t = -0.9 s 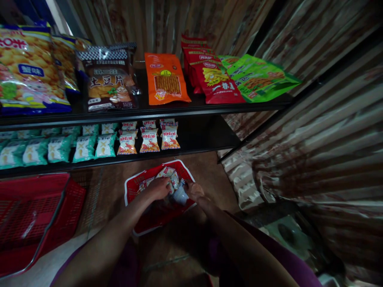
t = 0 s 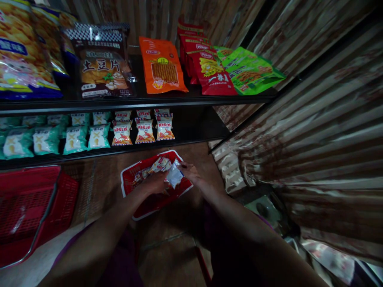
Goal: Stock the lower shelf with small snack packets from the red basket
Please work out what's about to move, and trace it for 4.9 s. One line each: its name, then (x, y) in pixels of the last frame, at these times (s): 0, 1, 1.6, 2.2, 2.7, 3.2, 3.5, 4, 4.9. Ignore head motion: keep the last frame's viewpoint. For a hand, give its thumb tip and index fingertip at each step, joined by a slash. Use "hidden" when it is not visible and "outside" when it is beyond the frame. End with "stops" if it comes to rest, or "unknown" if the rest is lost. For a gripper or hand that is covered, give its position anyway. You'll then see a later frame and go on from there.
small white and orange snack packet: (174, 175) (163, 171) (170, 187) (171, 176) (172, 163) (170, 161) (170, 161) (170, 165) (178, 171)
left hand: (168, 182)/(170, 171) (159, 168)/(160, 166) unknown
right hand: (177, 165)/(177, 164) (168, 159)/(170, 157) (172, 167)/(171, 168) unknown

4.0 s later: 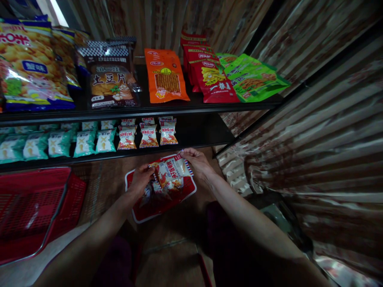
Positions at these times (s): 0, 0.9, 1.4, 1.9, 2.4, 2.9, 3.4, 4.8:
small white and orange snack packet: (172, 170) (180, 176) (174, 185) (166, 166) (165, 159) (169, 162) (166, 166) (168, 171)
left hand: (158, 168)/(155, 169) (169, 191)/(167, 189) (174, 172)/(172, 172) (159, 157)/(157, 158) (155, 156)/(150, 160) (155, 162)/(154, 161) (151, 154)/(150, 156) (154, 158)/(154, 162)
right hand: (180, 153)/(182, 154) (179, 152)/(180, 153) (167, 162)/(168, 163) unknown

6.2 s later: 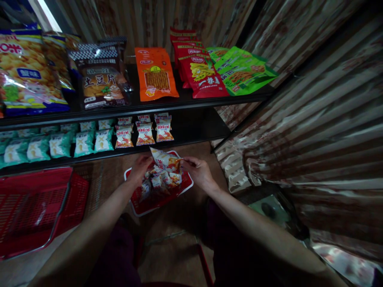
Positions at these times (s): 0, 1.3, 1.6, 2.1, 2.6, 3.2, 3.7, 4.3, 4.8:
left hand: (154, 158)/(153, 157) (145, 154)/(146, 153) (147, 153)/(148, 151) (154, 151)/(151, 152) (154, 151)/(151, 154) (157, 158)/(157, 155) (156, 157)/(155, 155) (155, 156)/(154, 154) (149, 149)/(152, 153)
right hand: (180, 161)/(179, 163) (181, 163)/(184, 161) (179, 167)/(182, 168) (181, 167)/(186, 169) (181, 166)/(186, 168) (187, 162)/(190, 163) (191, 164)/(187, 150) (185, 170)/(174, 161) (186, 165)/(179, 155)

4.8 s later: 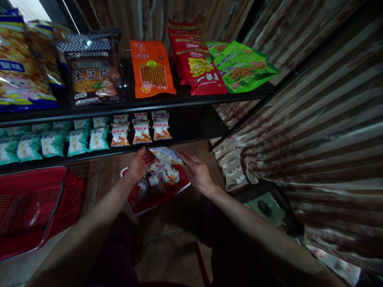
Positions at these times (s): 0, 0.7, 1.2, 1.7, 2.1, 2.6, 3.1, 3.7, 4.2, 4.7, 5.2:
small white and orange snack packet: (165, 156) (176, 153) (175, 154) (172, 155) (170, 157) (168, 158) (158, 155) (162, 156) (166, 155) (167, 154) (169, 154)
left hand: (146, 148)/(148, 152) (156, 154)/(156, 154) (166, 154)/(165, 154) (167, 154)/(166, 152) (165, 156)/(164, 151) (165, 162)/(163, 155) (155, 160)/(154, 153) (159, 160)/(158, 153) (163, 159)/(162, 152) (164, 156)/(163, 151) (167, 157)/(167, 151)
right hand: (183, 165)/(176, 154) (185, 156)/(185, 157) (184, 158)/(186, 160) (181, 162)/(182, 162) (177, 166)/(180, 165) (175, 167)/(178, 168) (167, 167)/(170, 162) (172, 168)/(175, 165) (174, 168)/(176, 165) stops

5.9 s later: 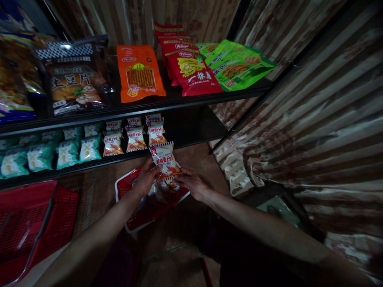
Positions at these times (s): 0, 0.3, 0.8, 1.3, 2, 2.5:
small white and orange snack packet: (165, 162) (165, 160) (164, 159) (166, 159) (180, 148) (185, 143)
left hand: (163, 165)/(162, 158) (163, 163)/(161, 156) (161, 163)/(160, 157) (164, 163)/(163, 156) (178, 151)/(174, 147) (183, 143)/(180, 142)
right hand: (174, 176)/(174, 172) (174, 175)/(177, 171) (173, 174)/(176, 171) (176, 174)/(178, 173) (188, 162)/(190, 161) (196, 152)/(196, 154)

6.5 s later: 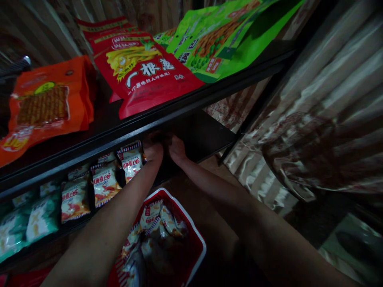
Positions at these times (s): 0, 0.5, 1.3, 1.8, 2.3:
small white and orange snack packet: hidden hidden (124, 250) (130, 258) outside
left hand: (155, 143)/(158, 136) (141, 233)/(145, 225) (125, 266)/(124, 262) (128, 254)/(124, 255) unknown
right hand: (166, 141)/(164, 137) (159, 206)/(154, 207) (144, 224)/(139, 210) (144, 222)/(144, 224) (109, 260)/(117, 259)

